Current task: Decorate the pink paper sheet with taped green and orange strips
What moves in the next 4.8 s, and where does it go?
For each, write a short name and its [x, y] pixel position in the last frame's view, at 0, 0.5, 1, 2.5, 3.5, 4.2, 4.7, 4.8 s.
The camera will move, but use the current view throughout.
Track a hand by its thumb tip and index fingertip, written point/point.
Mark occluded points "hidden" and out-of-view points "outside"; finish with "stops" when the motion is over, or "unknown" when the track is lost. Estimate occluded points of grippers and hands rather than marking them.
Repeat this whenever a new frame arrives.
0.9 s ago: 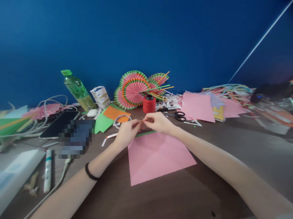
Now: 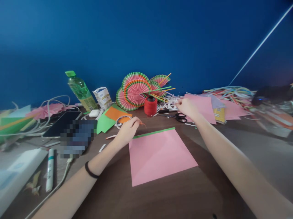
orange paper strip: [133, 123] [138, 126] [141, 126] [143, 125] [145, 124] [144, 126] [142, 121] [143, 121]
left hand: [138, 121]/[141, 126] [143, 124]/[144, 126] [146, 126]/[146, 129] [142, 126]/[145, 128] [145, 126]/[147, 126] [145, 127]/[146, 130] [140, 122]/[143, 127] [138, 123]/[143, 127]
right hand: [177, 105]/[176, 109] [165, 108]/[160, 109] [153, 120]/[152, 121] [149, 123]/[149, 125] [151, 123]/[151, 126] [147, 125]/[153, 127] [178, 104]/[175, 107] [180, 104]/[175, 104]

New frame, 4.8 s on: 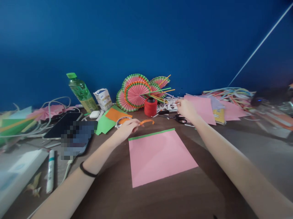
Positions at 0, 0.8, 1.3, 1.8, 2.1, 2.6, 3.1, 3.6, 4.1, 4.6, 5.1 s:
orange paper strip: [143, 122] [147, 127] [151, 128] [150, 126] [148, 126] [150, 125] [150, 125] [153, 129] [151, 129] stops
left hand: [138, 124]/[143, 128] [145, 127]/[144, 132] [144, 125]/[145, 129] [141, 123]/[141, 126] [140, 123]/[140, 127] [137, 122]/[137, 126] [140, 123]/[139, 127] [144, 125]/[144, 125] [147, 126]/[146, 131] stops
right hand: [179, 105]/[174, 105] [156, 115]/[151, 116] [147, 128]/[147, 130] [149, 123]/[150, 130] [151, 129]/[151, 131] [154, 128]/[152, 129] [160, 124]/[155, 128] [150, 129]/[149, 133] stops

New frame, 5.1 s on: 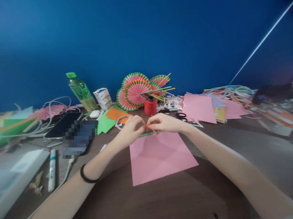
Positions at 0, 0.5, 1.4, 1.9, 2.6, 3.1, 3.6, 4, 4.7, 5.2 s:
orange paper strip: [149, 127] [152, 117] [153, 128] [148, 133] [148, 128] [148, 121] [149, 129] [150, 136] stops
white tape backing piece: hidden [117, 112] [128, 115] stops
left hand: [145, 126]/[145, 130] [111, 114]/[111, 116] [118, 113]/[118, 113] [142, 124]/[145, 131] [136, 129]/[137, 128] [131, 123]/[132, 122] [132, 134]/[131, 135] [133, 140]/[131, 141] stops
right hand: [150, 129]/[150, 133] [156, 119]/[154, 123] [157, 128]/[151, 130] [156, 132]/[149, 135] [159, 130]/[153, 129] [159, 120]/[159, 124] [165, 127]/[166, 126] [168, 133]/[168, 132] [165, 133]/[167, 132] [162, 135]/[166, 134]

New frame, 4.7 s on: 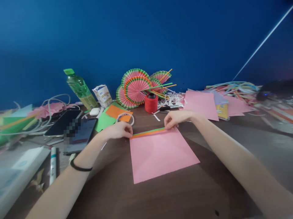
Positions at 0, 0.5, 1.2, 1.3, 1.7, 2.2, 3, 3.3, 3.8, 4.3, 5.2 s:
left hand: [132, 137]/[130, 138] [132, 138]/[131, 138] [132, 138]/[131, 138] [132, 138]/[131, 138] [132, 139]/[131, 138] [132, 138]/[131, 138] [131, 138]/[131, 137] [130, 138]/[136, 138] [131, 139]/[138, 139] [138, 137]/[139, 139] [139, 140]/[148, 135]

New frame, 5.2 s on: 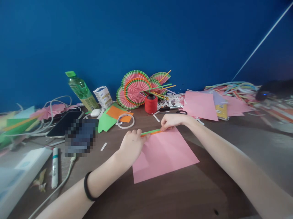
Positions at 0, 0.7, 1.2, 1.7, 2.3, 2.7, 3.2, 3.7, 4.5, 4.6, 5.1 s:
orange paper strip: [152, 133] [153, 133] [156, 133] [158, 132] [158, 132] [158, 131] [158, 132] [159, 131] [159, 131] [159, 131] [157, 132]
left hand: [139, 140]/[148, 135] [149, 139]/[149, 139] [152, 139]/[159, 134] [154, 140]/[159, 133] stops
right hand: [160, 132]/[167, 131] [161, 132]/[167, 131] [163, 132]/[168, 130] [166, 131]/[171, 129] [167, 130]/[171, 129] [167, 130]/[171, 129] [169, 130]/[174, 128] [172, 129]/[177, 128] [169, 126]/[178, 125] [165, 128]/[174, 127] [168, 133]/[176, 127]

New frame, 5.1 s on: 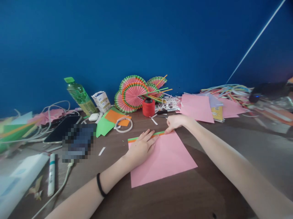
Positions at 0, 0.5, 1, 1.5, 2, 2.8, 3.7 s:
orange paper strip: [155, 136] [153, 130] [150, 128] stops
pink paper sheet with green edge: [158, 156] [158, 146] [154, 144] stops
green paper sheet: [103, 125] [103, 125] [103, 125] [111, 124] [108, 120] [101, 112] [145, 113]
white tape backing piece: [154, 121] [154, 121] [154, 121] [156, 119] [161, 117] [161, 117] hidden
left hand: [153, 145]/[158, 137] [142, 133]/[144, 128] [131, 129]/[132, 124] [110, 121]/[112, 118] unknown
right hand: [165, 136]/[173, 130] [172, 130]/[179, 125] [170, 128]/[175, 126] [157, 122]/[163, 123] [166, 116]/[169, 118] [165, 113]/[168, 116] [145, 119]/[145, 123]

